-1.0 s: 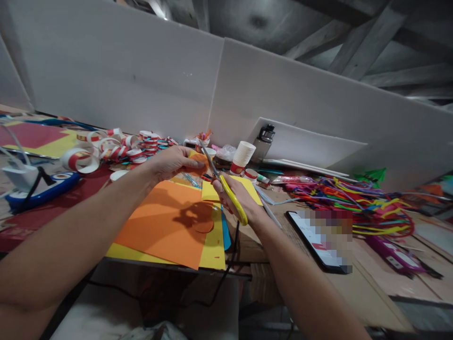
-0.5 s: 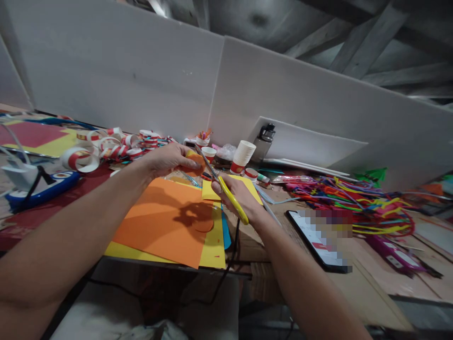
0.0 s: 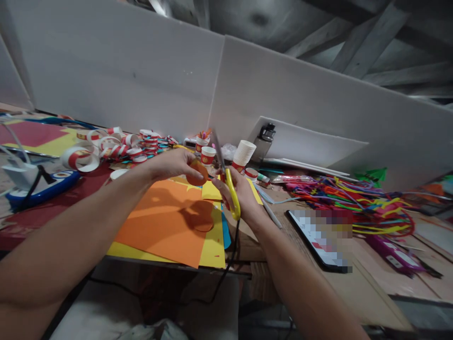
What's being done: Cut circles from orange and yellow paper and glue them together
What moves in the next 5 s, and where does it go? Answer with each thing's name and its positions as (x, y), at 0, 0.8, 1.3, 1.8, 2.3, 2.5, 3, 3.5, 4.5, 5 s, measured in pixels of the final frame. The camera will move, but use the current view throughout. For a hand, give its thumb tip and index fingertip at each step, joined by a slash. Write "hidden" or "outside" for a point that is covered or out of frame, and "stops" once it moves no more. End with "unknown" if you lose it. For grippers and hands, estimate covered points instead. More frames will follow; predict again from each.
yellow-handled scissors: (230, 177) (243, 170) (242, 170) (223, 179) stops
orange paper circle: (197, 171) (215, 172) (213, 171) (203, 155) stops
left hand: (203, 179)/(204, 177) (222, 177)/(220, 174) (222, 170)/(218, 172) (210, 152)/(204, 150) (212, 151)/(205, 152) (212, 152)/(205, 151) (212, 152)/(205, 152) (211, 151)/(205, 151) (211, 153)/(205, 150) (211, 155)/(209, 152)

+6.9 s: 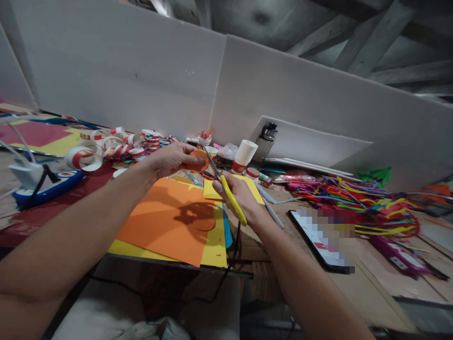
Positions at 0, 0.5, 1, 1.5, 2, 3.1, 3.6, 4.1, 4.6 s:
yellow-handled scissors: (223, 182) (221, 182) (238, 174) (235, 175) (246, 173) (226, 178) stops
orange paper circle: (199, 161) (195, 162) (200, 161) (212, 178) (218, 176) (202, 152) (206, 156) stops
left hand: (205, 162)/(206, 160) (203, 164)/(204, 163) (207, 163)/(206, 161) (219, 188)/(216, 188) (227, 176)/(223, 179) (207, 149)/(204, 149) (216, 152)/(210, 152) (214, 154)/(210, 152) (212, 154)/(209, 153)
right hand: (210, 181)/(217, 189) (210, 184)/(218, 191) (220, 178)/(226, 170) (215, 180)/(225, 171) (224, 173)/(234, 167) (215, 178)/(219, 186) (216, 175)/(216, 183) (217, 174)/(217, 183) (217, 176)/(223, 188)

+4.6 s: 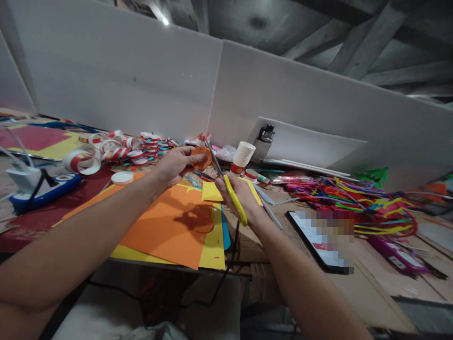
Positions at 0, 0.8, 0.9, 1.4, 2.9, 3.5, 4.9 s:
yellow-handled scissors: (225, 180) (221, 183) (221, 184) (217, 193) (220, 186) (219, 194) (234, 177)
orange paper circle: (201, 158) (194, 159) (191, 158) (196, 161) (196, 166) (200, 205) (201, 185)
left hand: (209, 156)/(206, 155) (200, 159)/(198, 157) (198, 160)/(195, 157) (201, 162)/(200, 159) (202, 169)/(202, 166) (205, 208)/(201, 206) (206, 182)/(203, 184)
right hand: (214, 178)/(221, 190) (208, 182)/(219, 195) (208, 182)/(217, 195) (205, 194)/(213, 191) (208, 183)/(213, 192) (215, 195)/(218, 191) (222, 181)/(227, 175)

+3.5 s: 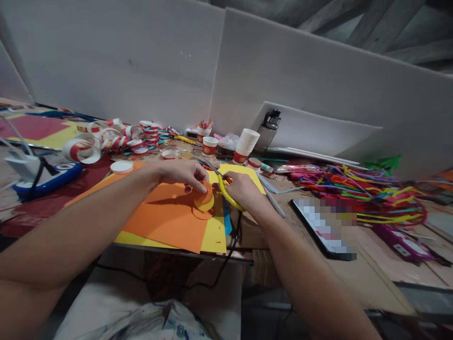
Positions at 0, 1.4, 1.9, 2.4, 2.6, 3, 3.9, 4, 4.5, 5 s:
yellow-handled scissors: (222, 182) (237, 166) (239, 164) (239, 160) (243, 159) (244, 159) (248, 158) stops
orange paper circle: (202, 194) (203, 174) (206, 178) (217, 165) (223, 164) (227, 165) stops
small yellow paper sheet: (236, 177) (236, 177) (234, 175) (236, 150) (242, 148) (246, 148) (244, 136) (245, 135) (247, 133) (250, 133)
left hand: (208, 196)/(203, 194) (208, 171)/(205, 173) (210, 177)/(211, 176) (225, 163)/(222, 159) (230, 166)/(227, 147) (231, 168)/(230, 161) (221, 152)/(232, 152) (220, 149)/(231, 151) (222, 150)/(232, 154) (222, 155)/(231, 153)
right hand: (217, 183)/(221, 180) (224, 169)/(229, 163) (228, 166)/(231, 160) (227, 163)/(233, 153) (228, 162)/(236, 153) (228, 162)/(238, 154) (231, 160)/(241, 151) stops

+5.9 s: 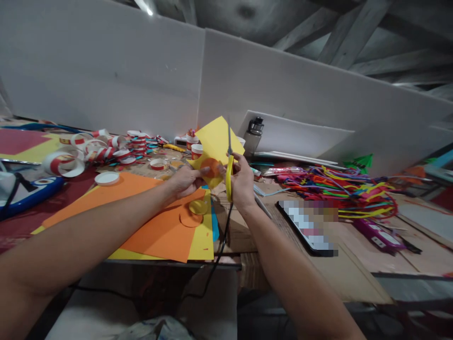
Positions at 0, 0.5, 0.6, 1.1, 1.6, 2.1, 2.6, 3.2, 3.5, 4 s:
yellow-handled scissors: (230, 162) (241, 161) (240, 162) (239, 161) (221, 169) (215, 171) stops
orange paper circle: (210, 168) (206, 162) (207, 164) (206, 163) (187, 138) (192, 141) (192, 142) (191, 142) (194, 146) (194, 146)
small yellow paper sheet: (219, 144) (219, 138) (218, 141) (217, 138) (188, 115) (195, 118) (196, 122) (197, 123) (203, 127) (205, 121)
left hand: (213, 168)/(213, 161) (209, 164)/(210, 158) (211, 165)/(211, 160) (209, 162)/(208, 156) (188, 136)/(189, 129) (193, 140)/(193, 135) (195, 141)/(194, 134) (193, 143)/(191, 140) (197, 147)/(193, 143) (196, 147)/(193, 144)
right hand: (219, 164)/(228, 154) (220, 163)/(237, 157) (218, 165)/(236, 157) (222, 162)/(233, 153) (210, 168)/(213, 164) (205, 171)/(208, 176) (204, 173)/(208, 176) (204, 172)/(208, 179) (205, 170)/(212, 180) (204, 173)/(213, 181)

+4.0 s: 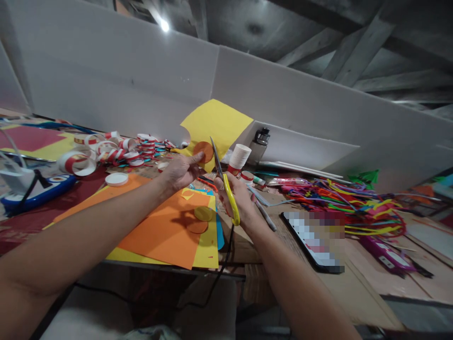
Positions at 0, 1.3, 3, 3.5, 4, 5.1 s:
yellow-handled scissors: (223, 179) (216, 184) (214, 186) (214, 187) (214, 188) (231, 175)
orange paper circle: (202, 153) (188, 159) (187, 166) (186, 166) (185, 167) (185, 171)
small yellow paper sheet: (215, 130) (218, 130) (223, 151) (215, 155) (217, 154) (208, 174)
left hand: (205, 154)/(202, 151) (190, 161)/(193, 155) (187, 168)/(184, 164) (188, 170)/(182, 166) (184, 164)/(188, 158) (182, 164)/(191, 154)
right hand: (212, 180)/(219, 188) (204, 186)/(212, 195) (203, 189)/(213, 199) (203, 190)/(214, 199) (202, 190)/(209, 198) (213, 180)/(220, 175)

